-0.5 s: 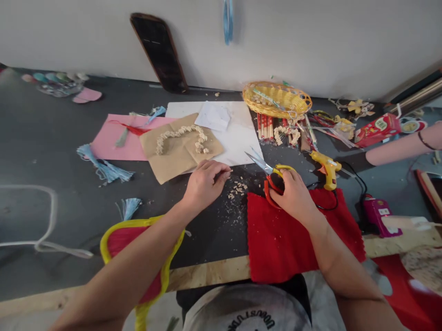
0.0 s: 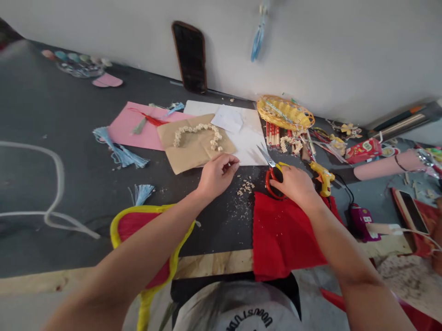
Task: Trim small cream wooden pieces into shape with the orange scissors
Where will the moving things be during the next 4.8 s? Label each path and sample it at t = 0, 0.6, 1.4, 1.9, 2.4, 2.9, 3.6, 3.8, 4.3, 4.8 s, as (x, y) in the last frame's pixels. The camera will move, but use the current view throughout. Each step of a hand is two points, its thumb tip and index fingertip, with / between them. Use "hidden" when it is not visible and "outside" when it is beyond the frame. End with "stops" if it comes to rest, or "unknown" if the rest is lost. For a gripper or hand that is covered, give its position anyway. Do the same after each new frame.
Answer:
small cream wooden piece: hidden hidden (272, 172) (264, 185) (263, 187) (262, 187) (262, 189) stops
left hand: (236, 165)/(238, 164) (235, 163)/(238, 162) (240, 166)/(242, 164) (265, 184)/(261, 187) (266, 188)/(260, 193) (263, 190)/(259, 193) (256, 197)/(255, 200) (258, 197)/(257, 201) (263, 193)/(257, 198) (264, 194)/(260, 198)
right hand: (271, 180)/(281, 174) (254, 181)/(251, 183) (267, 178)/(263, 177) (268, 185)/(265, 185) (266, 186)/(262, 186) (264, 187)/(262, 186) (264, 195)/(263, 198) (264, 196)/(264, 198) (264, 196)/(260, 187) (265, 192)/(262, 191)

